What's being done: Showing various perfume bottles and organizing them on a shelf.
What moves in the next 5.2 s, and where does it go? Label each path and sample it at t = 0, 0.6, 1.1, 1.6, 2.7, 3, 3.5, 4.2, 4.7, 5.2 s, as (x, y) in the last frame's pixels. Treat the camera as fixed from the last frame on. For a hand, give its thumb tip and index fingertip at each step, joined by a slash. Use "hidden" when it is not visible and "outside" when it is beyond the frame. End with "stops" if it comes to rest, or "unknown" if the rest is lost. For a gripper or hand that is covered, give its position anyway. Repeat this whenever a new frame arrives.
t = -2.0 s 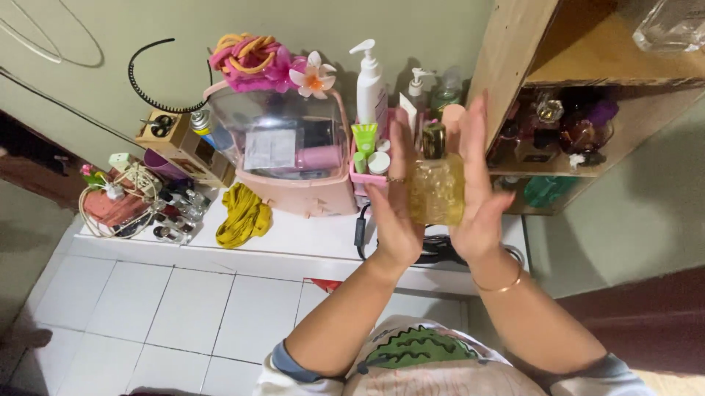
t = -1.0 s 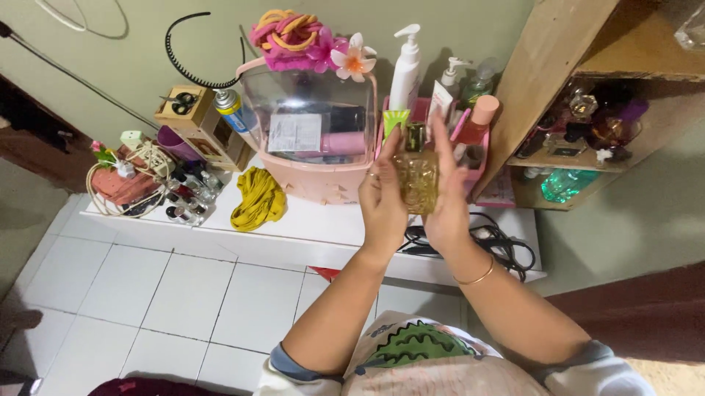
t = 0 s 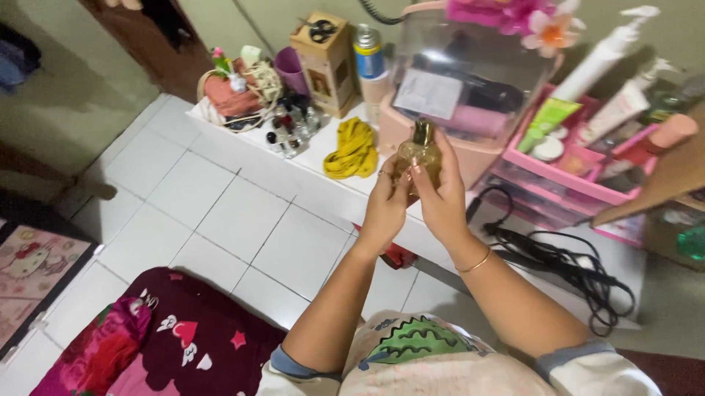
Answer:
small yellow perfume bottle: (419, 162) (307, 168) (294, 146) (289, 150) stops
left hand: (406, 172)/(409, 153) (314, 184)/(317, 178) (308, 177)/(312, 175) (307, 181)/(313, 174) (352, 177)/(352, 149) (408, 186)/(419, 158) (572, 167)/(607, 132) outside outside outside
right hand: (416, 167)/(433, 130) (311, 177)/(319, 155) (304, 163)/(310, 148) (299, 169)/(302, 154) (351, 172)/(358, 143) (410, 180)/(424, 148) (591, 158)/(658, 124) outside outside outside

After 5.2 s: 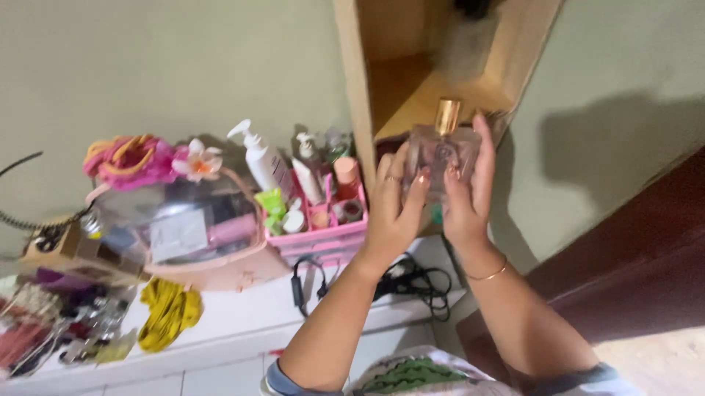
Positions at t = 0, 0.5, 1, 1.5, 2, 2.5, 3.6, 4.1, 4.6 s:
clear square perfume bottle with gold cap: (443, 156) (327, 246) (306, 260) (294, 270) (283, 276) (214, 309) (145, 313) (139, 315) (97, 297)
left hand: (425, 180)/(411, 147) (279, 261)/(290, 194) (246, 301)/(264, 217) (241, 307)/(252, 221) (252, 277)/(252, 231) (225, 272)/(257, 247) (126, 312)/(177, 271) (128, 321)/(157, 295) (86, 307)/(112, 291)
right hand: (450, 169)/(479, 124) (371, 255)/(361, 186) (357, 264)/(340, 194) (340, 272)/(330, 195) (294, 276)/(311, 227) (209, 341)/(217, 276) (163, 342)/(159, 279) (153, 327)/(153, 286) (112, 308)/(115, 279)

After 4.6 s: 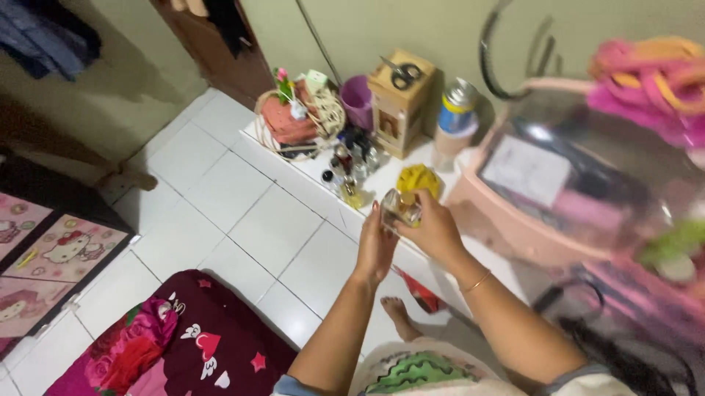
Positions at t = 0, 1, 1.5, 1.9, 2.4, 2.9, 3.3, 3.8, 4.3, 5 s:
clear square perfume bottle with gold cap: (401, 211) (364, 193) (362, 194) (354, 194) stops
left hand: (375, 206)/(388, 198) (372, 215)/(380, 211) (369, 212)/(380, 208) (368, 204)/(378, 205) (413, 209)/(416, 172) (629, 259)/(693, 231) outside outside outside outside
right hand: (396, 224)/(410, 197) (360, 202)/(366, 183) (357, 201)/(365, 186) (364, 194)/(375, 173) (417, 209)/(422, 173) (653, 272)/outside outside unknown

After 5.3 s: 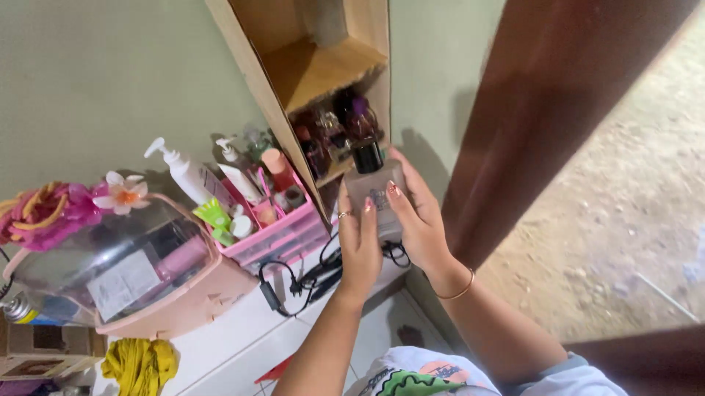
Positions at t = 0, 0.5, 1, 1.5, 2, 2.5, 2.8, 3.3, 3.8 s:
frosted perfume bottle with black cap: (377, 196) (369, 266) (412, 313) (459, 347) (454, 350) (460, 340) (433, 343) (431, 314) (420, 346)
left hand: (372, 203)/(355, 170) (361, 264)/(344, 229) (384, 349)/(352, 274) outside/(387, 309) (516, 389)/(420, 289) (519, 369)/(441, 280) (409, 351)/(429, 272) (383, 324)/(400, 276) (372, 338)/(403, 301)
right hand: (392, 188)/(393, 152) (392, 266)/(391, 218) (450, 291)/(417, 245) (468, 337)/(468, 280) (447, 359)/(481, 321) (452, 342)/(470, 305) (463, 361)/(445, 306) (437, 350)/(447, 279) (443, 347)/(425, 291)

